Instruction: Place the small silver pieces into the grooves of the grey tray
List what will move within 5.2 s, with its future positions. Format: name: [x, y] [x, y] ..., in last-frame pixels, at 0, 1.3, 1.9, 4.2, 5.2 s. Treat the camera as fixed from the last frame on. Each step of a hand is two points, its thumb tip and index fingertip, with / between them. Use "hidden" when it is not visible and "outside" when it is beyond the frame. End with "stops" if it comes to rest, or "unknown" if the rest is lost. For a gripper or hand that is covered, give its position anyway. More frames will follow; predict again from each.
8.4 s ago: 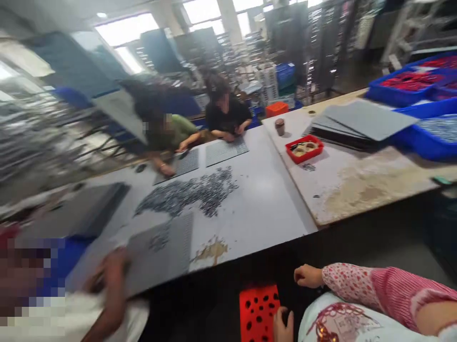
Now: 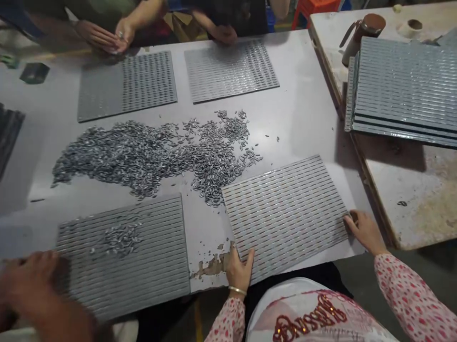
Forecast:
grey grooved tray: [286, 215] [289, 237] [299, 219] [298, 206] [298, 206]
handful of small silver pieces: hidden hidden hidden [268, 273] [243, 289]
right hand: [346, 219]/[349, 216] [346, 235]/[348, 222] [350, 227]/[357, 218] [285, 255]/[280, 242] [263, 277]/[263, 278]

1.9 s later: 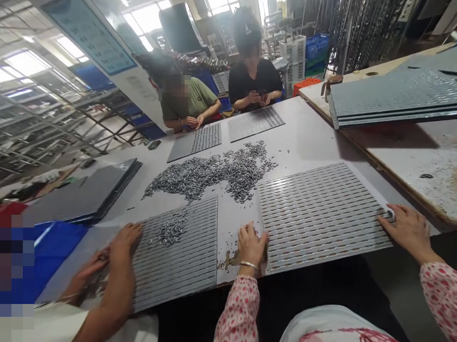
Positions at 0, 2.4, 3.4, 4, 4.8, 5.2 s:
grey grooved tray: [321, 214] [316, 200] stops
handful of small silver pieces: hidden [289, 247] [267, 272] [269, 263] [268, 265] [264, 268]
left hand: [264, 231]/[253, 222] [292, 234]/[295, 242] [266, 260]/[267, 257] [262, 255]/[261, 252] [262, 257]/[261, 253] [258, 258]/[257, 255]
right hand: [381, 214]/[388, 204] [305, 233]/[301, 230] [287, 265]/[288, 267] [278, 264]/[278, 260] [280, 251]/[282, 256] [286, 257]/[290, 260]

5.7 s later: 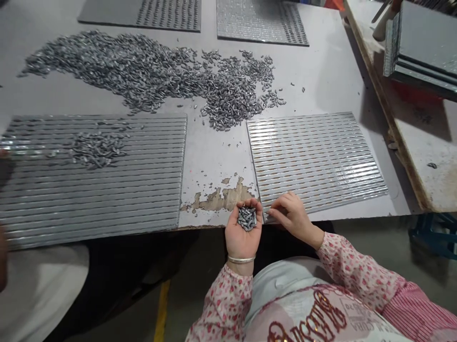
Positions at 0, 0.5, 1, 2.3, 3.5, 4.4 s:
left hand: [238, 208]/[240, 205] [239, 207]/[241, 203] [236, 207]/[237, 203] [234, 204]/[237, 200] [237, 199]/[240, 196] [242, 201]/[246, 195]
right hand: [268, 211]/[272, 212] [265, 214]/[264, 214] [271, 206]/[270, 205] [268, 206]/[272, 207] [276, 197]/[272, 197] [252, 212]/[253, 214]

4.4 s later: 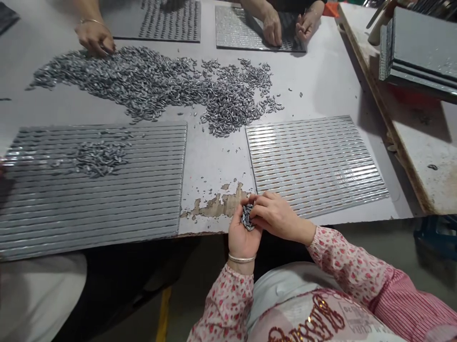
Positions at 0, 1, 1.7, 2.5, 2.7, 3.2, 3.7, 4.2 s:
right hand: [252, 218]/[254, 220] [266, 201]/[268, 202] [264, 201]/[267, 200] [254, 207]/[256, 206] [260, 202]/[261, 203] [265, 195]/[266, 196] [265, 193]/[265, 195] [255, 203]/[257, 205]

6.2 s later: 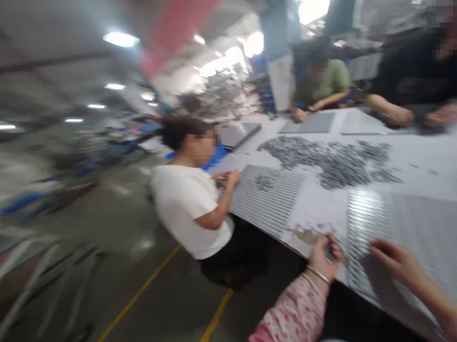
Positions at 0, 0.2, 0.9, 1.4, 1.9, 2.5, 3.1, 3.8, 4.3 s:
handful of small silver pieces: [329, 252] [326, 242] [335, 241] [335, 240] [334, 243] [336, 241] [336, 243] [338, 244] [333, 240]
left hand: [332, 239]/[332, 238] [328, 229]/[329, 227] [340, 229]/[338, 229] [337, 230]/[342, 230] [334, 233]/[337, 231] [336, 231]/[341, 227] [339, 231]/[340, 230] [338, 227]/[339, 233] [334, 230]/[338, 228]
right hand: [364, 241]/[361, 241] [370, 243]/[369, 247] [357, 236]/[360, 239] [354, 229]/[357, 233] [358, 232]/[362, 237] [357, 224]/[355, 224] [356, 230]/[354, 230] [339, 233]/[343, 236] [364, 222]/[363, 222]

